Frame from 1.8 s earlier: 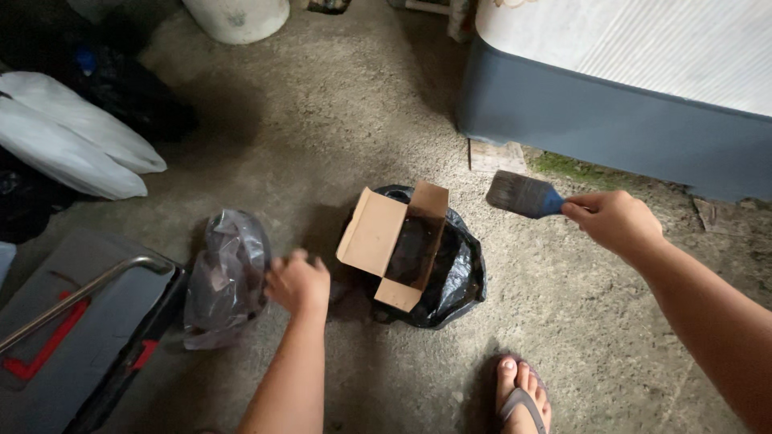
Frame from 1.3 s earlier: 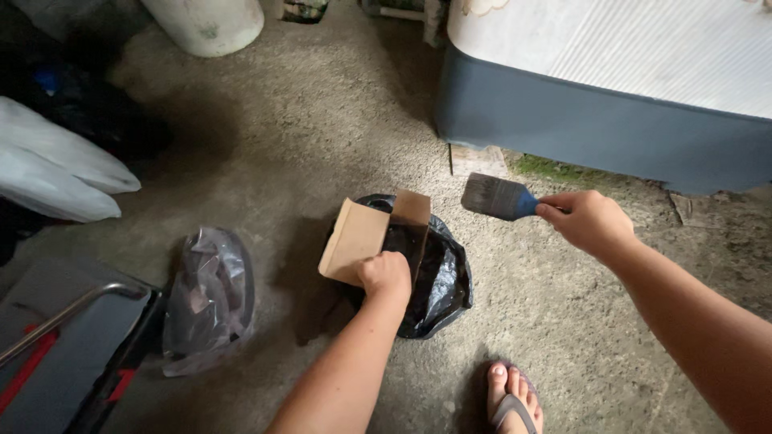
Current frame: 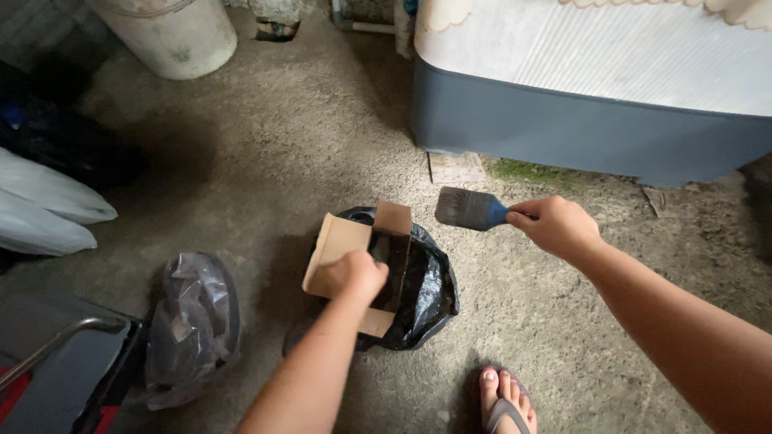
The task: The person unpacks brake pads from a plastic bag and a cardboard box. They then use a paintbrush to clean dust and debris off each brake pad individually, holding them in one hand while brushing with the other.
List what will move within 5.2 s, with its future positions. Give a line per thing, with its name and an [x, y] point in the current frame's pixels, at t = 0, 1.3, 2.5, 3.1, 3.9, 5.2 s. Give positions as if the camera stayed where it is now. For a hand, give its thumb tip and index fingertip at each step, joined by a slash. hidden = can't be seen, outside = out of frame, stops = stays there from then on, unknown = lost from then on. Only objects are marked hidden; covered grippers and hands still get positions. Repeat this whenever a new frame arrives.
paintbrush with blue handle: [482, 211] [520, 189] [475, 159] [473, 162] [478, 179] [491, 153]
dark gray brake pad: [380, 250] [444, 222] [422, 199] [421, 199] [409, 190] [467, 217]
left hand: [377, 266]/[366, 274] [434, 233]/[425, 242] [413, 211]/[409, 213] [414, 211]/[411, 216] [402, 200]/[400, 208] [452, 231]/[456, 238]
right hand: [510, 222]/[513, 219] [540, 194]/[544, 191] [517, 168]/[509, 163] [515, 174]/[505, 165] [504, 181]/[499, 180] [478, 205]/[490, 215]

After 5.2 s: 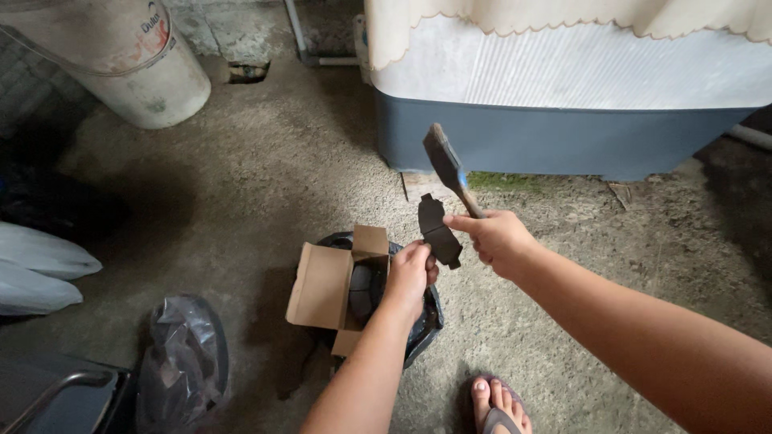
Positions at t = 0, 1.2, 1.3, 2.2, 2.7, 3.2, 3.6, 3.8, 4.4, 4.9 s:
paintbrush with blue handle: [451, 169] [442, 211] [428, 204] [429, 216] [427, 204] [427, 214] [447, 197] [444, 201] [431, 228] [430, 186]
dark gray brake pad: [439, 231] [378, 221] [379, 220] [379, 231] [380, 235] [386, 233] [394, 243] [393, 243] [373, 234] [322, 208]
left hand: [428, 246]/[432, 252] [374, 224]/[371, 220] [375, 224]/[371, 218] [366, 224]/[378, 222] [365, 213]/[384, 219] [355, 210]/[395, 211] [364, 217]/[403, 221] [365, 217]/[403, 221] [345, 214]/[381, 209] [308, 189]/[325, 196]
right hand: [445, 220]/[459, 227] [467, 221]/[479, 229] [463, 214]/[469, 218] [462, 223]/[467, 225] [460, 213]/[467, 212] [463, 217]/[467, 213] [470, 209]/[476, 204] [472, 211]/[480, 208] [464, 234]/[469, 228] [473, 184]/[471, 183]

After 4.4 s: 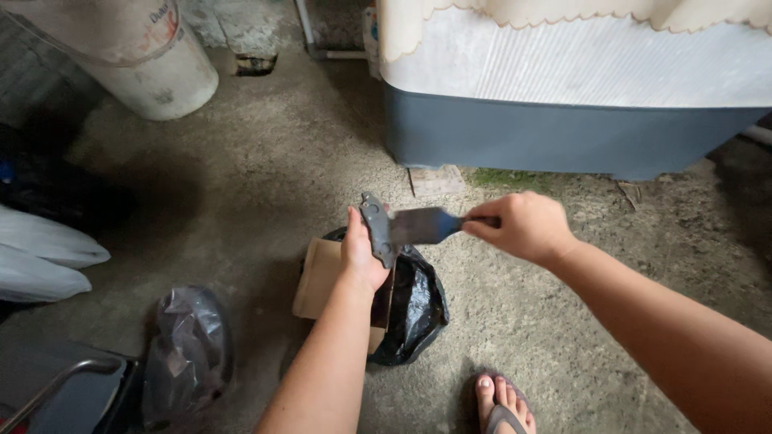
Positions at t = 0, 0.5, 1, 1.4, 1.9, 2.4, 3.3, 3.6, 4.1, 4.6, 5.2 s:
paintbrush with blue handle: [437, 224] [437, 182] [356, 45] [331, 90] [315, 107] [282, 119] [281, 117] [280, 118] [273, 123] [289, 129] [294, 115]
dark gray brake pad: [378, 229] [328, 202] [304, 159] [287, 148] [285, 156] [276, 170] [255, 157] [255, 154] [239, 142] [228, 143] [233, 139]
left hand: [350, 208]/[386, 204] [314, 182]/[330, 190] [298, 140]/[278, 129] [287, 142]/[266, 133] [286, 147]/[261, 142] [273, 151]/[249, 146] [255, 153]/[236, 144] [252, 148]/[235, 142] [230, 137]/[214, 134] [217, 137]/[201, 136] [223, 137]/[206, 133]
right hand: [470, 231]/[475, 225] [481, 181]/[478, 179] [438, 35]/[428, 56] [383, 104]/[376, 100] [355, 124]/[362, 106] [320, 133]/[330, 112] [314, 130]/[325, 112] [316, 132]/[324, 116] [318, 137]/[323, 122] [315, 138]/[322, 121] [320, 128]/[328, 109]

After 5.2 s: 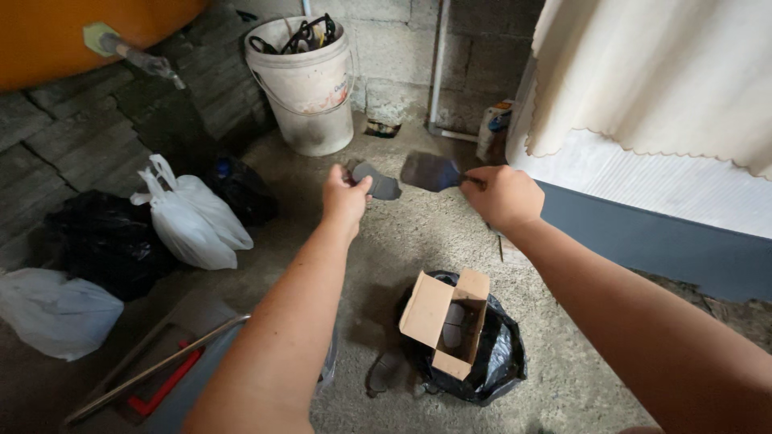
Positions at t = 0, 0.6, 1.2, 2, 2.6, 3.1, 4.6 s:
paintbrush with blue handle: [440, 174] [411, 191] [433, 174] [424, 169] [425, 170] [430, 164] [423, 175]
dark gray brake pad: [375, 182] [364, 180] [373, 183] [371, 179] [368, 175] [362, 173] [361, 186]
left hand: [369, 179]/[357, 174] [363, 175]/[351, 170] [370, 184]/[360, 174] [370, 183]/[360, 172] [365, 177]/[353, 166] [351, 172]/[339, 165] [353, 184]/[340, 186]
right hand: [459, 186]/[465, 174] [437, 198]/[437, 186] [457, 183]/[459, 173] [454, 185]/[456, 175] [456, 184]/[460, 173] [459, 180]/[461, 170] [450, 185]/[449, 174]

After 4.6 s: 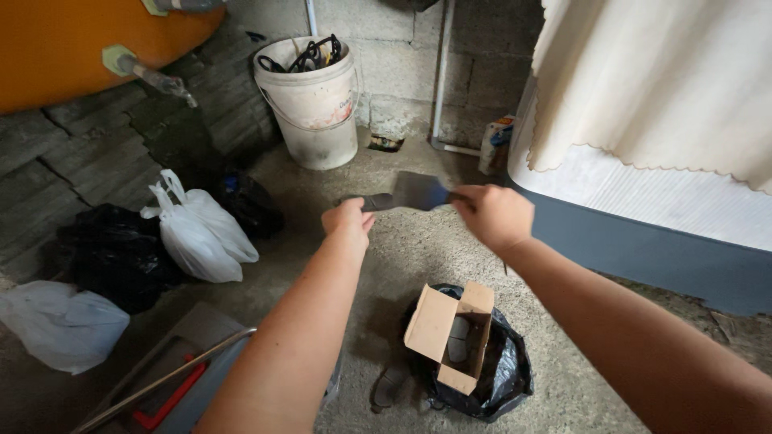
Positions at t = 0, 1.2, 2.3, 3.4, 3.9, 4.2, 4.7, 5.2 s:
paintbrush with blue handle: [429, 193] [414, 196] [436, 196] [434, 182] [437, 191] [439, 186] [419, 180] [424, 186]
dark gray brake pad: [368, 203] [364, 197] [376, 201] [365, 186] [359, 187] [361, 190] [371, 201] [371, 202]
left hand: [360, 200]/[348, 203] [365, 195]/[350, 193] [373, 202]/[361, 194] [355, 190]/[342, 183] [348, 187]/[337, 187] [350, 188]/[341, 189] [368, 200]/[354, 195] [375, 206]/[363, 196]
right hand: [456, 203]/[455, 192] [439, 206]/[439, 196] [459, 207]/[463, 199] [462, 199]/[466, 190] [458, 203]/[461, 192] [460, 200]/[462, 188] [448, 196]/[452, 184] [455, 199]/[457, 186]

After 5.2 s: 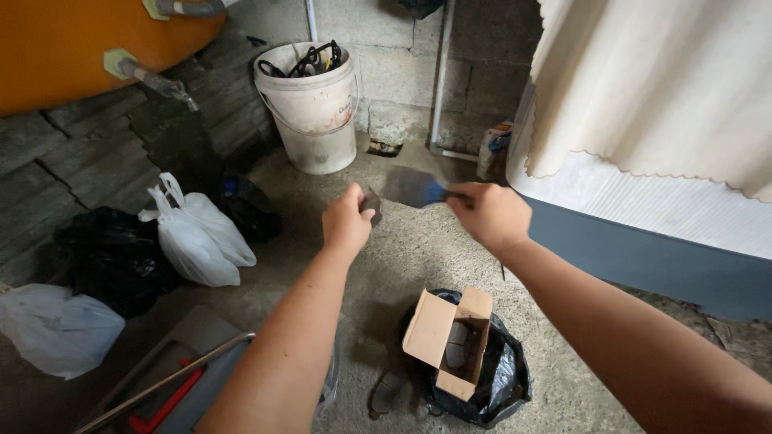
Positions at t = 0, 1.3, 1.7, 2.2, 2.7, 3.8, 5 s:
paintbrush with blue handle: [423, 190] [450, 195] [440, 182] [417, 189] [442, 188] [433, 179] [424, 197]
dark gray brake pad: [370, 206] [385, 214] [366, 201] [366, 195] [366, 191] [356, 186] [362, 204]
left hand: [374, 211]/[362, 201] [373, 219]/[374, 225] [371, 207]/[361, 204] [362, 200]/[346, 196] [354, 196]/[342, 191] [347, 192]/[338, 196] [348, 200]/[346, 204]
right hand: [454, 204]/[455, 191] [465, 205]/[470, 196] [461, 196]/[468, 184] [452, 204]/[453, 198] [461, 201]/[468, 192] [460, 194]/[465, 183] [444, 206]/[446, 193]

